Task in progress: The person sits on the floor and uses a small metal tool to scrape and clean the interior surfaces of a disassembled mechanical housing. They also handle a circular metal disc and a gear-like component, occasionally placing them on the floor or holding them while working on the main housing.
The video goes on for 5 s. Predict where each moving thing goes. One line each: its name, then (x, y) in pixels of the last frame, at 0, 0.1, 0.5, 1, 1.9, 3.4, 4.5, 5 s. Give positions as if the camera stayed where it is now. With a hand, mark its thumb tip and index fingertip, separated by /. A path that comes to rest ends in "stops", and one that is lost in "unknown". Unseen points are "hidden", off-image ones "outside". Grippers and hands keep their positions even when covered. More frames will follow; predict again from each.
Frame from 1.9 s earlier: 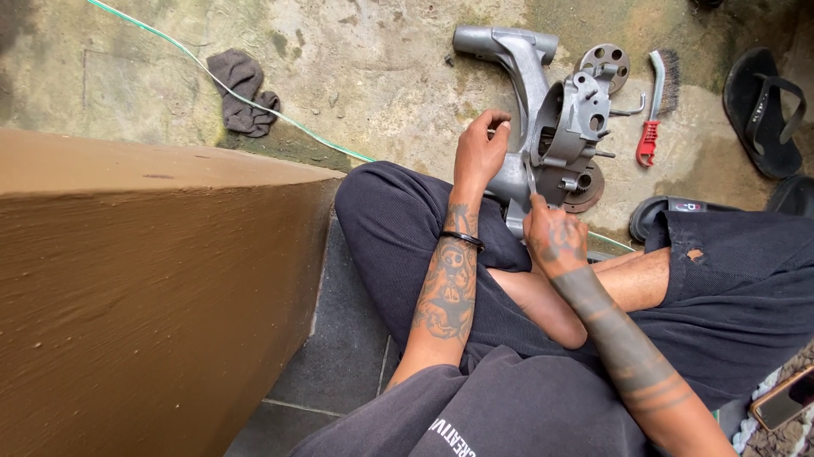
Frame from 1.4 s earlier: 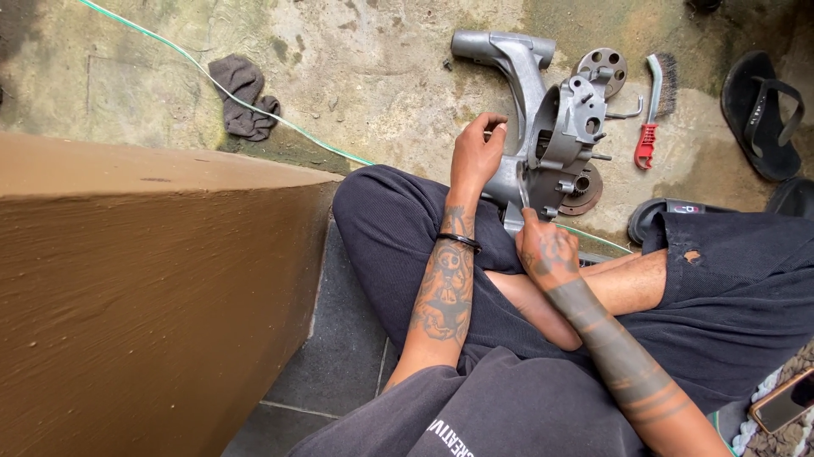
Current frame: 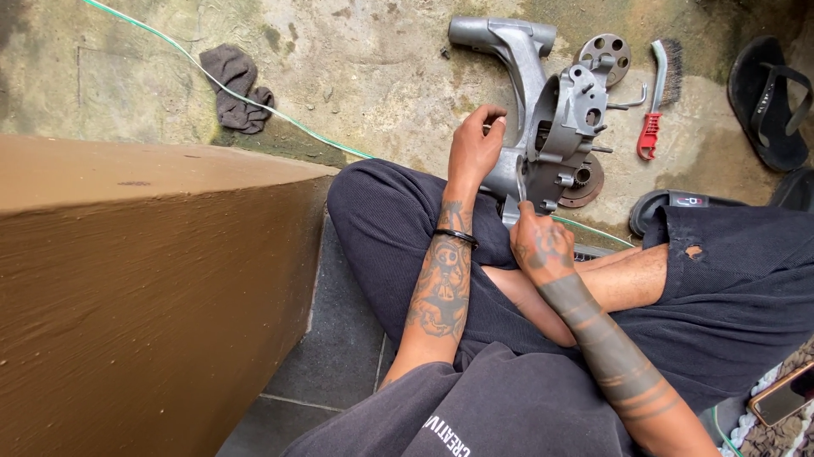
small thin metal scraping tool: (521, 185) (525, 195) (523, 207) (534, 218) (625, 155) (630, 147) (613, 157) (606, 161)
left hand: (502, 120)/(506, 112) (502, 119)/(506, 111) (500, 119)/(504, 111) (499, 120)/(503, 112) (535, 143)/(526, 148) stops
right hand: (520, 229)/(526, 216) (524, 235)/(527, 222) (529, 242)/(531, 226) (562, 234)/(549, 225) (646, 161)/(650, 155) (636, 145)/(650, 153) (619, 157)/(635, 160) (621, 155)/(636, 159)

